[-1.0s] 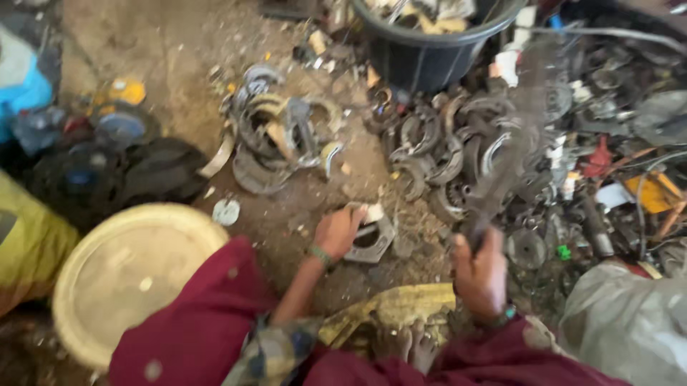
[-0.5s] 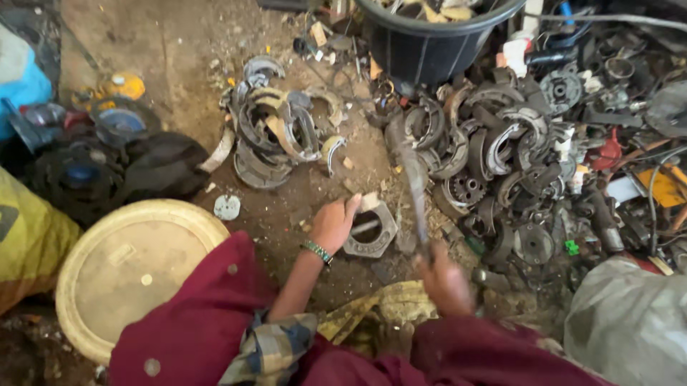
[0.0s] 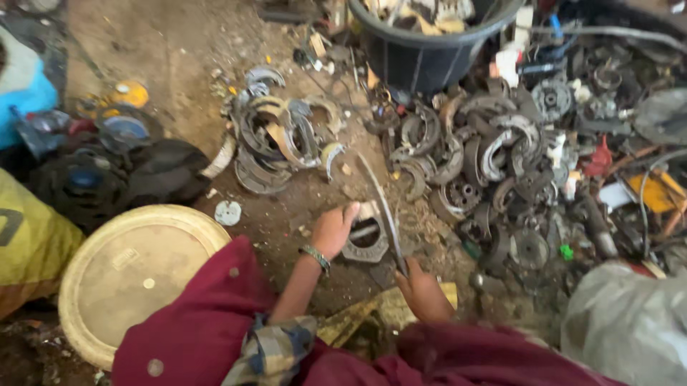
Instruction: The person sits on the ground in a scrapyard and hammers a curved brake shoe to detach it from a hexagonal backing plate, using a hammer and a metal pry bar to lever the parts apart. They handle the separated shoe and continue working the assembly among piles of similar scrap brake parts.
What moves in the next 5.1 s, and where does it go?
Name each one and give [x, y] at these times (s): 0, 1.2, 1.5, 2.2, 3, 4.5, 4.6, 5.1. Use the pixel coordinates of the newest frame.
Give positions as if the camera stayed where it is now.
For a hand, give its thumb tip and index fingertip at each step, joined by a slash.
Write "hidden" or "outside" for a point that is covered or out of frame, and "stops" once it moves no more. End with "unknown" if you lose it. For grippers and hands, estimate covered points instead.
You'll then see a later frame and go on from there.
long curved metal blade tool: [384, 212] [438, 182] [496, 205] [395, 208] [438, 182] [410, 223] [421, 219] [450, 226]
curved brake shoe: [366, 210] [374, 213] [372, 208] [372, 209] [375, 209] [388, 237] stops
left hand: [355, 204]/[349, 214] [363, 209]/[360, 216] [360, 206]/[359, 210] [360, 204]/[358, 212] [368, 209]/[361, 216] [373, 258]/[372, 259] [371, 257]/[371, 257] [374, 256]/[375, 253]
right hand: [406, 270]/[413, 257] [430, 252]/[438, 251] [427, 256]/[437, 249] [414, 260]/[425, 253] [425, 262]/[435, 260] [411, 278]/[424, 273] [413, 274]/[423, 271] [418, 274]/[431, 271]

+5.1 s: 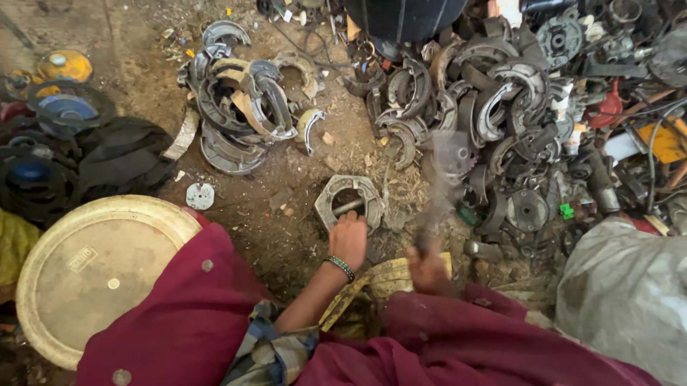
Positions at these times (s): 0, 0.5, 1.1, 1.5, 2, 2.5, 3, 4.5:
long curved metal blade tool: [440, 193] [415, 195] [396, 190] [388, 196] [401, 194] [425, 192] [380, 203] [586, 220]
curved brake shoe: [372, 210] [373, 209] [375, 210] [375, 210] [372, 209] [362, 204] [353, 196] [352, 189]
left hand: [359, 230]/[361, 227] [361, 226]/[362, 225] [361, 228]/[361, 230] [362, 230]/[362, 232] [358, 226]/[357, 229] [347, 221]/[347, 210] [346, 215]/[337, 198] [334, 194]/[335, 197]
right hand: [407, 246]/[421, 241] [397, 244]/[412, 237] [397, 243]/[411, 235] [398, 244]/[412, 238] [408, 246]/[421, 234] [407, 248]/[417, 242] [394, 259]/[404, 247] [452, 217]/[455, 207]

